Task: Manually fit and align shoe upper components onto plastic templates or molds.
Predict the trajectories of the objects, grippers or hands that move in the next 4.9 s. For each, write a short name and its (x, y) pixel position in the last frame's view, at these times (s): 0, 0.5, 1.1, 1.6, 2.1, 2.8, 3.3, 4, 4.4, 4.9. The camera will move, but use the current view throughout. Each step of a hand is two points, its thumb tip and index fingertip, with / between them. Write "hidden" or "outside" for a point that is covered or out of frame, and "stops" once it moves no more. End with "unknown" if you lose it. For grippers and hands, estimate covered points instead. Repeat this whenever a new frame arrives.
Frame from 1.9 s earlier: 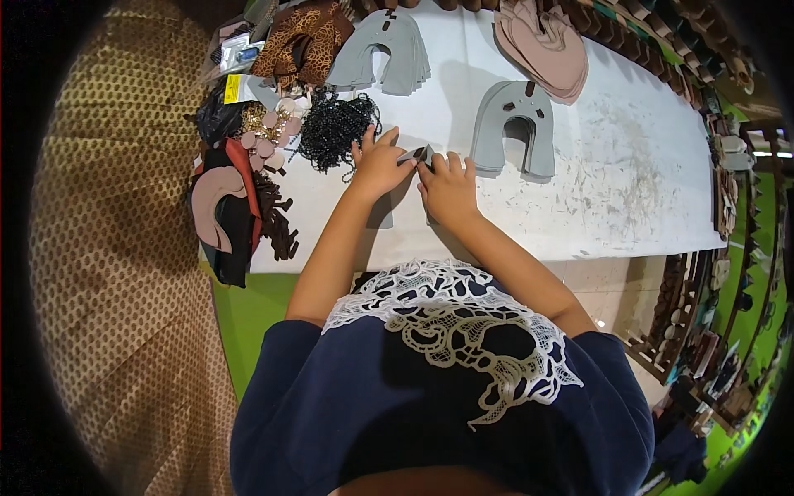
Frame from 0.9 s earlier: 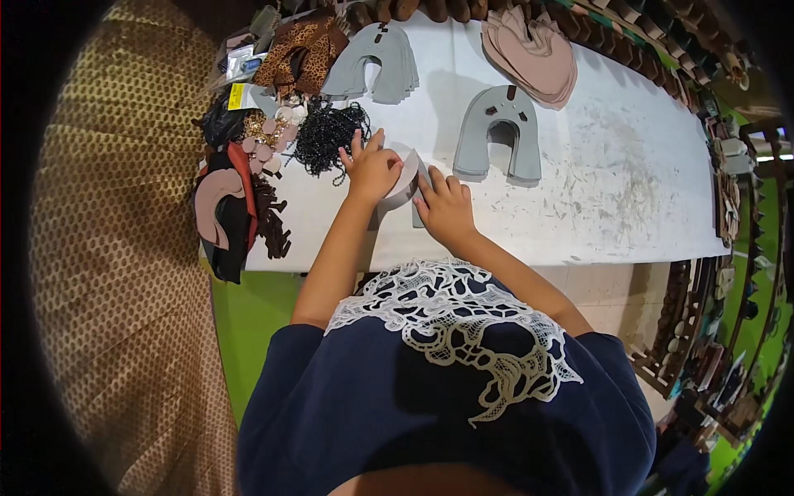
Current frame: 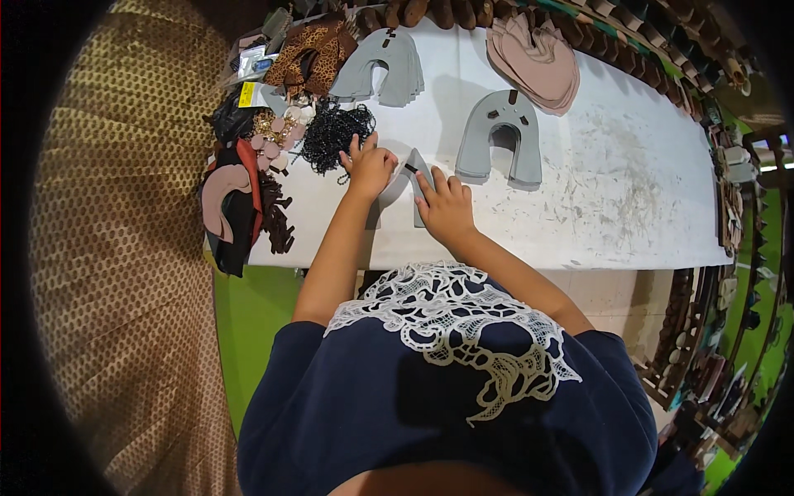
left hand: (395, 162)/(392, 161) (397, 163)/(393, 163) (408, 154)/(395, 161) (404, 170)/(392, 162) (401, 167)/(397, 145) (401, 180)/(404, 162) (404, 177)/(407, 160) (307, 215)/(305, 204) (278, 218)/(275, 207) (276, 213)/(274, 201)
right hand: (420, 201)/(421, 173) (420, 200)/(418, 172) (420, 200)/(418, 170) (420, 200)/(417, 170) (417, 200)/(416, 170) (421, 199)/(419, 173) (418, 185)/(413, 171) (360, 194)/(360, 191) (304, 204)/(302, 198) (295, 195)/(296, 190)

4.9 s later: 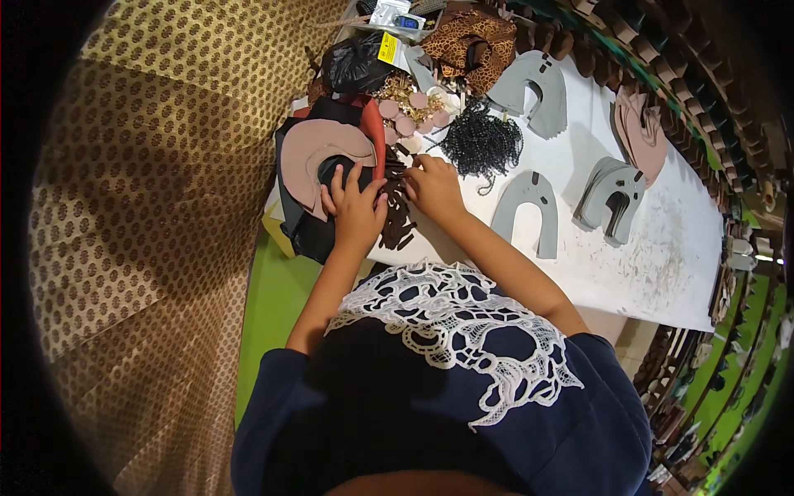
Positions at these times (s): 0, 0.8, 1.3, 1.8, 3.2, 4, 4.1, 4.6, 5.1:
small dark brown strip: (399, 177) (415, 189) (420, 189) (425, 190) (536, 202) (506, 193) (506, 193) (509, 192) hidden
left hand: (382, 197)/(384, 183) (411, 194)/(408, 188) (416, 195)/(411, 188) (415, 194)/(413, 190) (506, 193)/(500, 193) (506, 210)/(509, 193) (507, 211)/(510, 193) (507, 216)/(509, 192) (510, 222)/(511, 194)
right hand: (409, 183)/(411, 179) (423, 195)/(423, 189) (429, 194)/(433, 184) (432, 191)/(435, 185) (538, 207)/(539, 201) (512, 195)/(518, 184) (510, 194)/(518, 185) (512, 189)/(522, 192) (510, 177)/(512, 179)

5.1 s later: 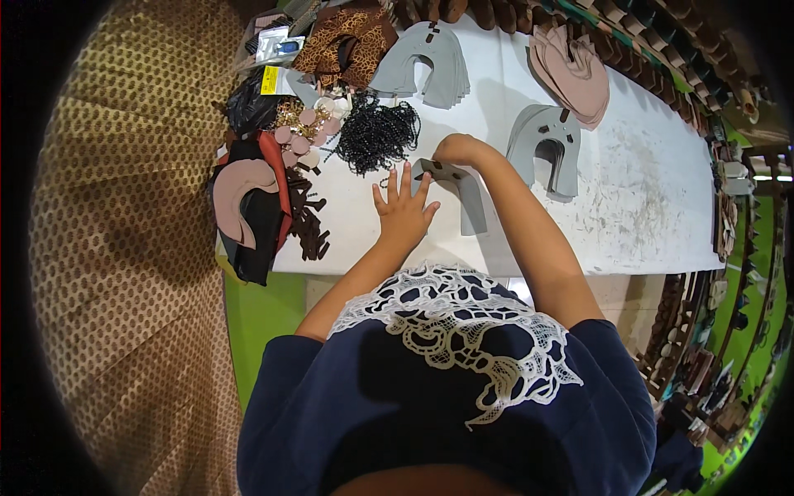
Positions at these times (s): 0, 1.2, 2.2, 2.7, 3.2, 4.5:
left hand: (435, 205)/(427, 176) (434, 203)/(424, 176) (433, 203)/(427, 176) (425, 176)/(419, 170) (418, 177)/(415, 173) (429, 197)/(421, 172)
right hand: (428, 159)/(436, 160) (434, 162)/(431, 162) (438, 142)/(440, 140) (446, 185)/(442, 173) (446, 185)/(443, 171) (458, 187)/(457, 176)

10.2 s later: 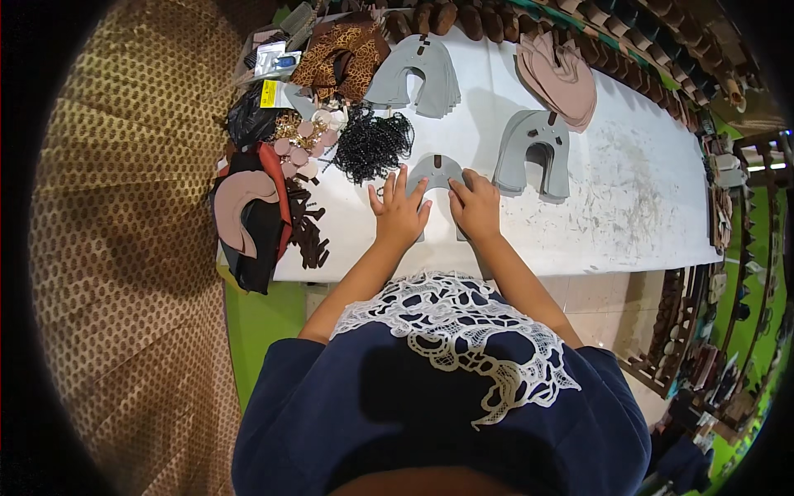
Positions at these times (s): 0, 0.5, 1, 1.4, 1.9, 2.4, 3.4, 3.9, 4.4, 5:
grey U-shaped shoe upper: (438, 175) (435, 176) (429, 178) (442, 175) (438, 176) (506, 172) (545, 129) (539, 127) (545, 133) (545, 133)
small dark brown strip: (452, 180) (452, 180) (452, 180) (452, 180) (452, 180) (515, 181) hidden hidden hidden (558, 143)
small dark brown strip: hidden (424, 180) (424, 180) (424, 180) (424, 180) (485, 174) hidden hidden hidden (536, 134)
left hand: (428, 204)/(424, 181) (402, 217)/(398, 204) (308, 216)/(307, 209) (321, 214)/(319, 206) (413, 194)/(407, 180) (466, 185)/(457, 182) (521, 157)/(532, 125) (520, 157)/(525, 124) (488, 177)/(477, 147) (367, 105)/(374, 97)
right hand: (453, 195)/(453, 181) (454, 194)/(457, 184) (446, 183)/(450, 176) (469, 186)/(476, 176) (465, 187)/(469, 185) (528, 190)/(532, 188) (522, 155)/(536, 126) (520, 154)/(533, 125) (508, 164)/(514, 139) (440, 123)/(437, 113)

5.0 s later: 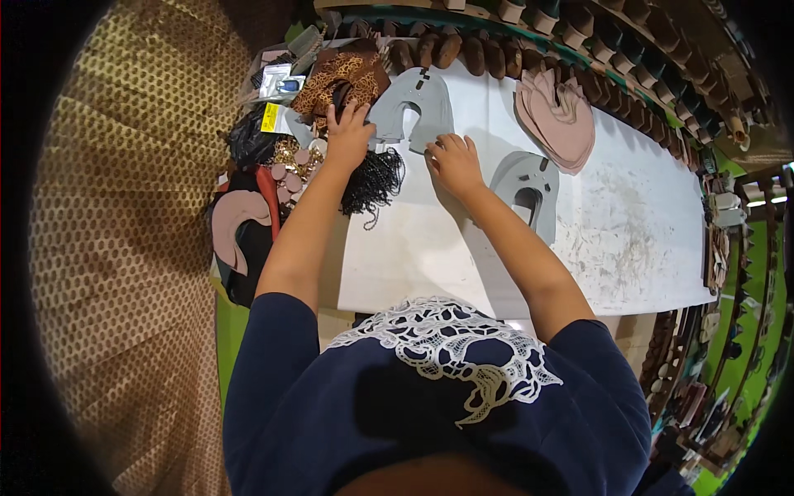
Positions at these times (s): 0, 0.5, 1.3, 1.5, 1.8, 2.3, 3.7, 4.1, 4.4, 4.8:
grey U-shaped shoe upper: (417, 92) (415, 92) (419, 222) stops
small dark brown strip: hidden hidden hidden hidden hidden hidden (314, 236) (384, 262) (392, 261) (400, 265)
left hand: (363, 136)/(370, 129) (371, 132)/(372, 130) (396, 279)/(393, 265) (417, 256)/(412, 229) (421, 252)/(413, 222) (413, 267)/(404, 233) (311, 239)/(309, 235) (378, 264)/(374, 262) (389, 267)/(388, 262) (394, 268)/(393, 265)
right hand: (432, 159)/(430, 149) (441, 148)/(440, 142) (447, 278)/(451, 267) (429, 250)/(434, 227) (426, 250)/(435, 221) (429, 259)/(439, 231) (407, 257)/(413, 253) (393, 264)/(393, 254) (404, 264)/(406, 260) (406, 271)/(407, 263)

